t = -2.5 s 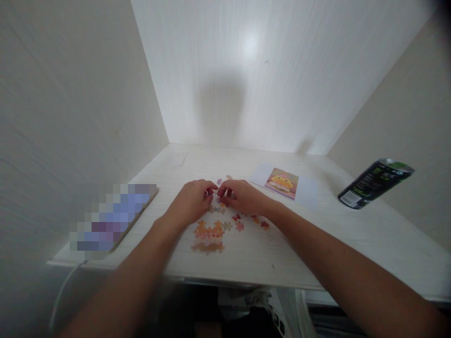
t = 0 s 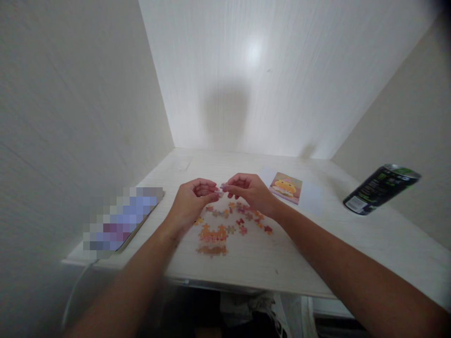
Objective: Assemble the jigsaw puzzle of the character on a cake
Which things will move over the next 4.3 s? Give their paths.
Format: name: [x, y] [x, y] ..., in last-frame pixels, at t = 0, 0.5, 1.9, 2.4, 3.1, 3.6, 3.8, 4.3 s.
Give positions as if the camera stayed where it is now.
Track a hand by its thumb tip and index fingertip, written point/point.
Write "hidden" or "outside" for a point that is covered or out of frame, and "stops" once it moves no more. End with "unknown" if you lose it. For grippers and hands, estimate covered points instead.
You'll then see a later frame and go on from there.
purple edge puzzle piece: [218, 192] [218, 190] [200, 260] [201, 259] [204, 259] stops
purple edge puzzle piece: [224, 187] [224, 187] [222, 261] stops
left hand: [224, 196]/[217, 187] [220, 195]/[213, 186] [198, 260]/[205, 259] [200, 259]/[210, 255] [203, 264]/[203, 267] [202, 262]/[199, 268] [202, 261]/[202, 267] [200, 257]/[203, 255]
right hand: [223, 188]/[227, 189] [227, 193]/[228, 187] [223, 262]/[225, 257] [222, 264]/[227, 255] [222, 262]/[221, 260] [223, 257]/[220, 258] [221, 252]/[219, 250] [223, 219]/[220, 218]

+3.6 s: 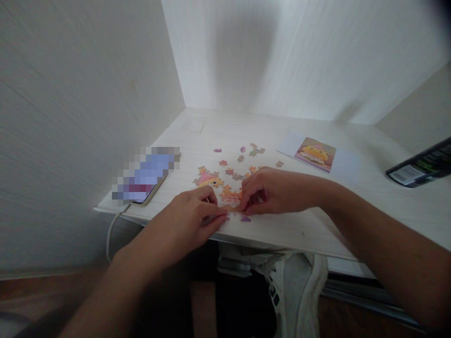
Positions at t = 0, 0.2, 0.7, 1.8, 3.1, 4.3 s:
purple edge puzzle piece: [227, 218] [227, 218] [239, 219] stops
left hand: [225, 218]/[221, 224] [225, 218]/[224, 223] [223, 214]/[226, 213] [203, 193]/[208, 191] [206, 183]/[207, 174] [207, 183]/[209, 174]
right hand: [246, 216]/[242, 217] [244, 211]/[241, 209] [246, 180]/[242, 180] [239, 204]/[238, 206] [264, 149]/[260, 146] [287, 181]/[284, 178]

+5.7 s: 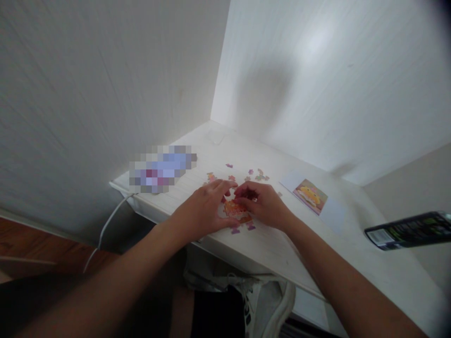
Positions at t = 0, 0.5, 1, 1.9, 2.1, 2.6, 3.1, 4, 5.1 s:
assembled yellow and pink face puzzle section: [211, 178] [211, 178] [211, 178] [211, 178] [211, 178] [211, 178] [211, 178] [225, 187] [224, 190]
yellow puzzle piece: hidden hidden hidden hidden hidden [255, 188] [257, 190] [247, 182] [230, 189]
left hand: [241, 225]/[240, 187] [240, 224]/[241, 194] [239, 219]/[235, 214] [236, 213]/[235, 211] [245, 229]/[245, 213] [269, 275]/[256, 221] [245, 231]/[243, 200] [219, 198]/[223, 192] [220, 196]/[222, 193]
right hand: [239, 200]/[236, 199] [238, 198]/[232, 197] [244, 202]/[240, 201] [268, 174]/[264, 172] [266, 177]/[263, 174] [260, 188]/[254, 183] [260, 192]/[255, 187] [250, 186]/[246, 182] [233, 192]/[230, 189]

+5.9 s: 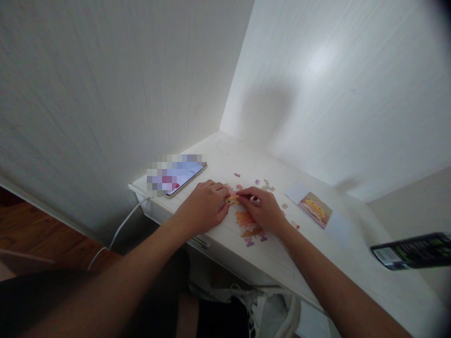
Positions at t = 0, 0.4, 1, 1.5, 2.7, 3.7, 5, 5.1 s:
left hand: [228, 204]/[232, 198] [227, 204]/[232, 196] [234, 203]/[241, 196] [234, 202]/[240, 197] [220, 200]/[218, 199] [222, 202]/[225, 198] [229, 205]/[236, 200] [229, 205]/[235, 201]
right hand: [240, 197]/[236, 195] [250, 190]/[246, 188] [242, 202]/[240, 189] [244, 201]/[243, 189] [243, 206]/[236, 204] [247, 203]/[239, 201] [244, 198]/[237, 198] [243, 199]/[237, 197]

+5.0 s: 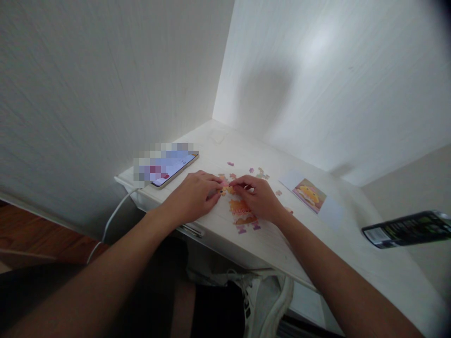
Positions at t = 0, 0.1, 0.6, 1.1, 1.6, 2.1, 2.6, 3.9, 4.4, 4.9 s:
left hand: [222, 194]/[228, 189] [221, 194]/[227, 190] [225, 199]/[224, 195] [225, 200]/[222, 195] [226, 200]/[221, 195] [226, 199]/[221, 195] [215, 197]/[225, 189] [223, 197]/[226, 189] [221, 199]/[226, 198] [221, 200]/[225, 196]
right hand: [237, 187]/[229, 187] [236, 187]/[229, 186] [235, 191]/[230, 190] [235, 193]/[230, 190] [235, 195]/[230, 190] [233, 195]/[227, 195] [244, 188]/[236, 185] [235, 219]/[240, 212] [235, 215]/[235, 208] [239, 194]/[229, 195]

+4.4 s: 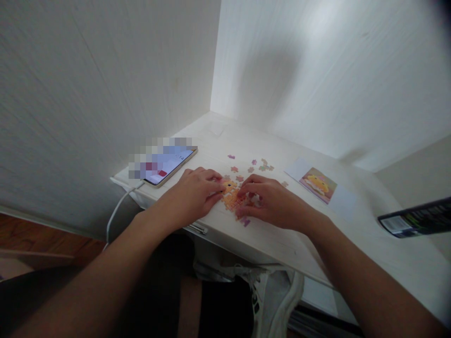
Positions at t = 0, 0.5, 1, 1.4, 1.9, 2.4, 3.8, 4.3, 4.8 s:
assembled orange cake puzzle section: [237, 204] [244, 211] stops
assembled yellow and pink face puzzle section: [227, 185] [227, 186] [230, 184] [229, 184] [230, 185] [230, 187] [234, 190] stops
left hand: [222, 194]/[228, 193] [222, 196]/[226, 191] [230, 189]/[228, 192] [230, 191]/[228, 190] [231, 194]/[227, 191] [229, 196]/[229, 192] [232, 201]/[233, 197] [232, 203]/[235, 203] [231, 203]/[236, 201]
right hand: [238, 211]/[238, 203] [241, 188]/[231, 190] [236, 185]/[230, 185] [237, 184]/[230, 183] [239, 185]/[232, 184] [240, 187]/[233, 185] [245, 191]/[238, 189] [246, 195]/[238, 198] [247, 202]/[239, 202]

